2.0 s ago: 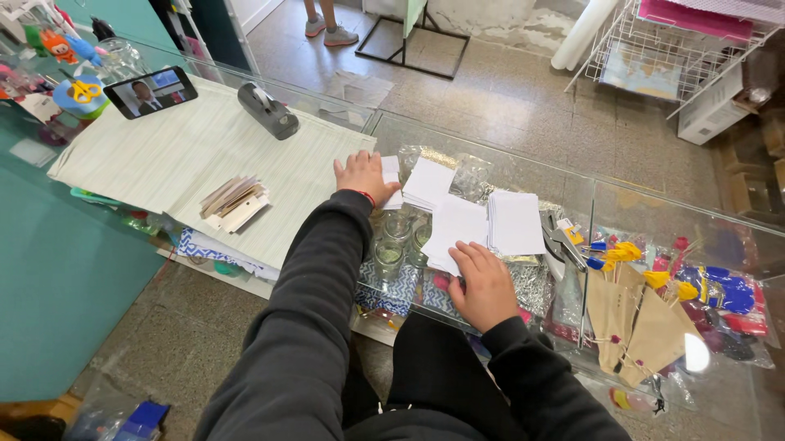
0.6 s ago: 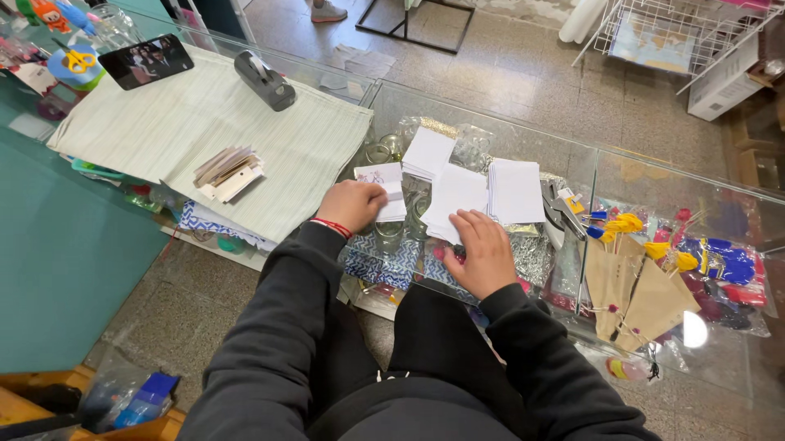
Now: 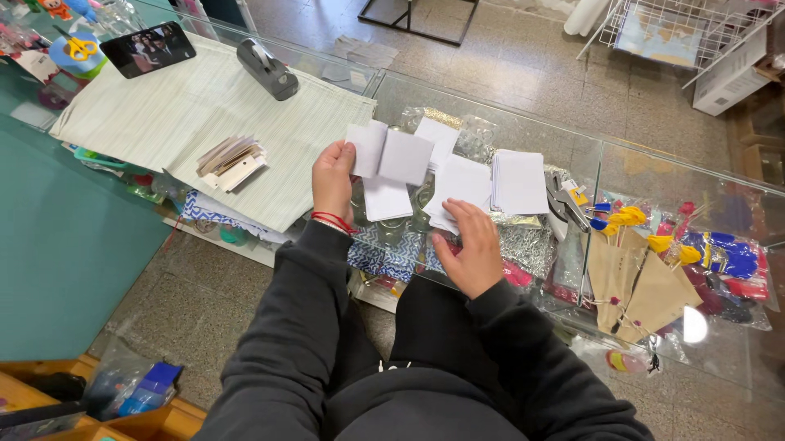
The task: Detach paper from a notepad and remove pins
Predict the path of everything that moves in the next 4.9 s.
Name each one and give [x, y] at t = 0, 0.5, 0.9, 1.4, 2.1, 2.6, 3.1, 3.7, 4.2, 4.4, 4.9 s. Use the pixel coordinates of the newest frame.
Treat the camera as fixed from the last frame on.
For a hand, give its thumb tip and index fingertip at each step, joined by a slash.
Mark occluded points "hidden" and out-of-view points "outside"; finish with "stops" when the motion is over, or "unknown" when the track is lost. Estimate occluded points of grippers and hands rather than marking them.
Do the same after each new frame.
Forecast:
small notepad with pink printed header: [388, 154] [401, 197] [400, 211] [409, 216] [406, 263] [408, 262] [373, 225] [379, 227] [393, 229] [398, 235] [407, 235]
bunch of white notepad sheets: hidden hidden hidden hidden hidden hidden [434, 176] [452, 183] stops
left hand: [349, 146]/[356, 144] [380, 191]/[399, 183] [382, 202]/[399, 198] [399, 211]/[407, 209] [410, 245]/[416, 244] [415, 249]/[415, 251] [363, 207]/[367, 210] [371, 209]/[373, 212] [388, 213]/[388, 209] [397, 218]/[402, 208] [395, 212]/[416, 220]
right hand: [434, 237]/[442, 205] [410, 218]/[402, 190] [402, 243]/[407, 204] [403, 246]/[421, 201] [414, 242]/[408, 223] [428, 219]/[439, 224] [459, 166]/[442, 156] [468, 169]/[451, 171] [429, 217]/[417, 194] [405, 228]/[413, 189] [415, 225]/[424, 189]

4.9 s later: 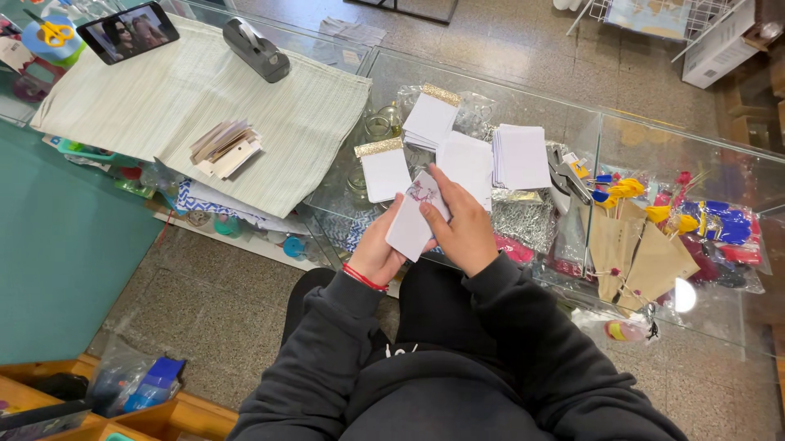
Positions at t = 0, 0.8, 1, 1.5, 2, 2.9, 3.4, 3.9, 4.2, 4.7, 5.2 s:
small notepad with pink printed header: [416, 216] [410, 209] [407, 208] [427, 225] [433, 231] [437, 229] [441, 227] [437, 234] [421, 233] [422, 230] [436, 239]
left hand: [403, 193]/[424, 200] [392, 186]/[424, 187] [388, 186]/[420, 186] [406, 202]/[434, 203] [434, 225]/[434, 209] [435, 224]/[438, 211] [418, 210]/[430, 214] [424, 221]/[434, 215] [416, 214]/[424, 217] [421, 212]/[424, 215] [438, 226]/[435, 229]
right hand: [425, 204]/[432, 167] [399, 255]/[407, 192] [421, 236]/[408, 204] [445, 207]/[436, 196] [446, 205]/[450, 203] [446, 202]/[454, 206] [448, 201]/[465, 215] [443, 208]/[455, 208] [442, 217]/[430, 206] [427, 260]/[427, 201] [443, 217]/[447, 216]

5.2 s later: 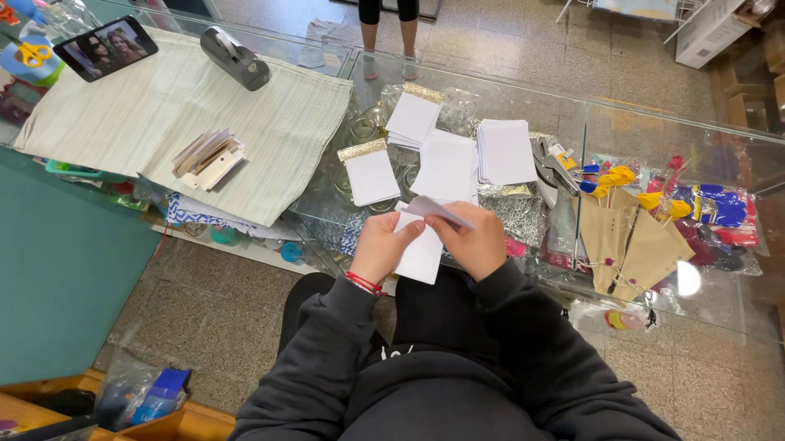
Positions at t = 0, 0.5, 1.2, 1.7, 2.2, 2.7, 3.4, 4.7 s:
small notepad with pink printed header: [423, 239] [507, 170] [507, 191] [448, 229] [446, 231] [443, 239] [442, 202] [233, 169]
bunch of white notepad sheets: hidden [419, 230] [447, 159] stops
left hand: [425, 226]/[422, 228] [423, 208]/[421, 211] [440, 170]/[443, 165] [448, 197]/[452, 210] [449, 208]/[453, 221] [453, 217]/[449, 233] [432, 183]/[427, 173] [258, 147]/[252, 143]
right hand: [429, 216]/[433, 215] [486, 181]/[504, 173] [480, 198]/[499, 186] [483, 212]/[452, 203] [460, 210]/[462, 206] [461, 216]/[466, 216] [614, 229]/[615, 221] [445, 219]/[443, 191]

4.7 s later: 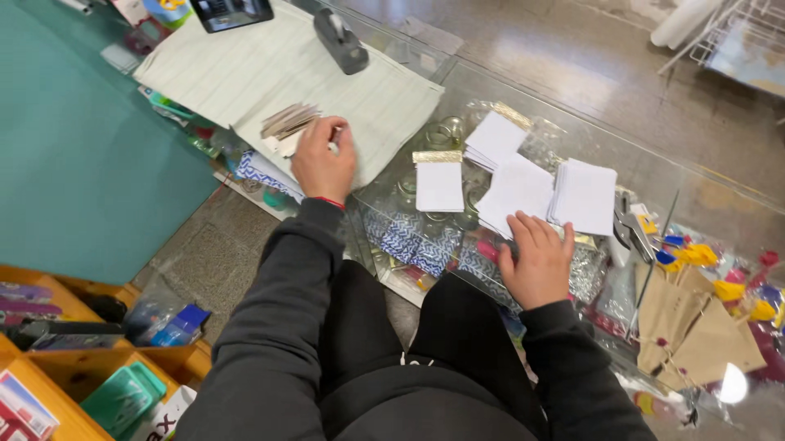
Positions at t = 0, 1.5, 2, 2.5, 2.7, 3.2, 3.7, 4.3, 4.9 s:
small notepad with pink printed header: [321, 145] [302, 148] stops
small notepad with gold header: [439, 183] [443, 147] [480, 185] [498, 206] [494, 224] [467, 258] [458, 263] [437, 227] [450, 228]
bunch of white notepad sheets: hidden hidden hidden hidden hidden hidden hidden [527, 199] [540, 190]
left hand: [347, 130]/[343, 125] [401, 135]/[413, 134] [434, 183]/[451, 182] [464, 207]/[468, 215] [469, 231]/[469, 230] [467, 260]/[478, 252] [474, 248]/[470, 254] [438, 205]/[435, 211] [446, 202]/[447, 207]
right hand: [503, 248]/[509, 219] [501, 247]/[510, 221] [473, 225]/[527, 181] [499, 230]/[489, 235] [508, 218]/[500, 233] [494, 243]/[481, 228] [484, 238]/[485, 240] [546, 194]/[525, 177] [514, 216]/[493, 203]

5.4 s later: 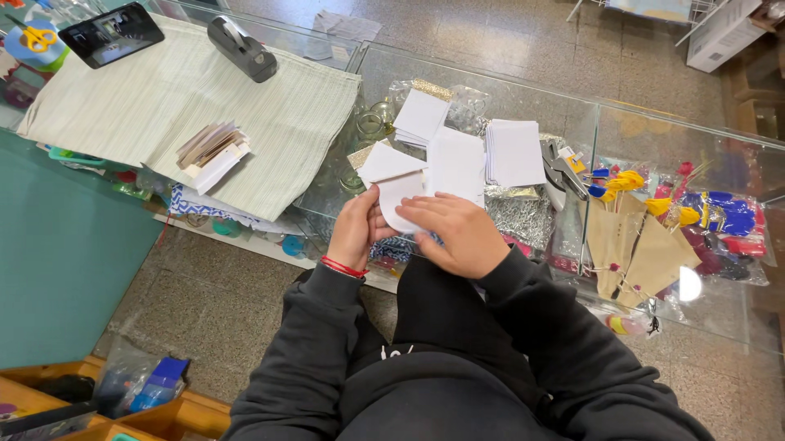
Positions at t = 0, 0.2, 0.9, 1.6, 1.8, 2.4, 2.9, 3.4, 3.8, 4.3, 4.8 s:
small notepad with gold header: [404, 201] [411, 212] [423, 184] [435, 197] [432, 198] [434, 200] [433, 203] [430, 198] [428, 192] [369, 190] [381, 186]
left hand: [377, 183]/[393, 198] [381, 184]/[393, 202] [408, 194]/[408, 185] [406, 201]/[408, 184] [402, 204]/[407, 197] [403, 204]/[402, 212] [405, 205]/[407, 211] [402, 207]/[403, 224] [392, 205]/[394, 221] [363, 195]/[370, 210] [384, 197]/[391, 205]
right hand: [415, 235]/[399, 210] [420, 232]/[403, 204] [428, 202]/[427, 212] [416, 205]/[423, 213] [422, 208]/[423, 221] [422, 203]/[424, 223] [410, 210]/[424, 215] [410, 209]/[426, 210] [411, 198]/[422, 189] [468, 145]/[457, 135] [403, 210]/[399, 194]

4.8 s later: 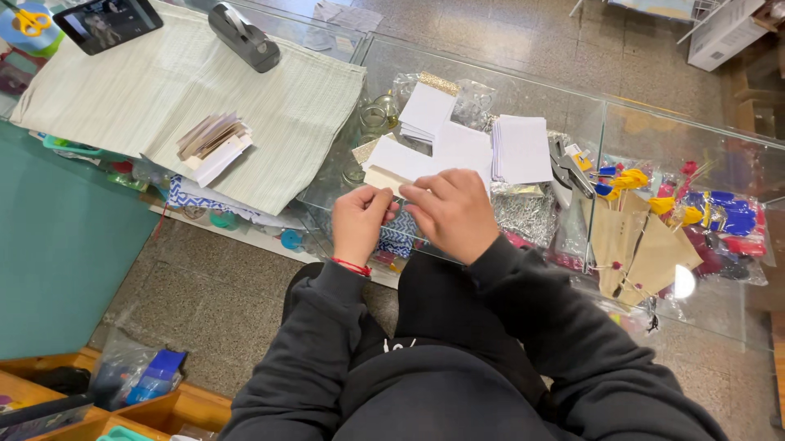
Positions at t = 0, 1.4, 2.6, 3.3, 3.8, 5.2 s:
small notepad with gold header: [386, 181] [393, 182] [399, 207] [409, 201] [422, 213] [223, 149]
left hand: [389, 193]/[396, 200] [394, 201]/[393, 198] [407, 211]/[404, 206] [411, 206]/[414, 209] [415, 214]/[416, 220] [224, 168]/[224, 160]
right hand: [408, 206]/[404, 190] [407, 205]/[403, 201] [420, 203]/[415, 207] [416, 207]/[417, 204] [425, 214]/[428, 215] [481, 209]/[473, 208]

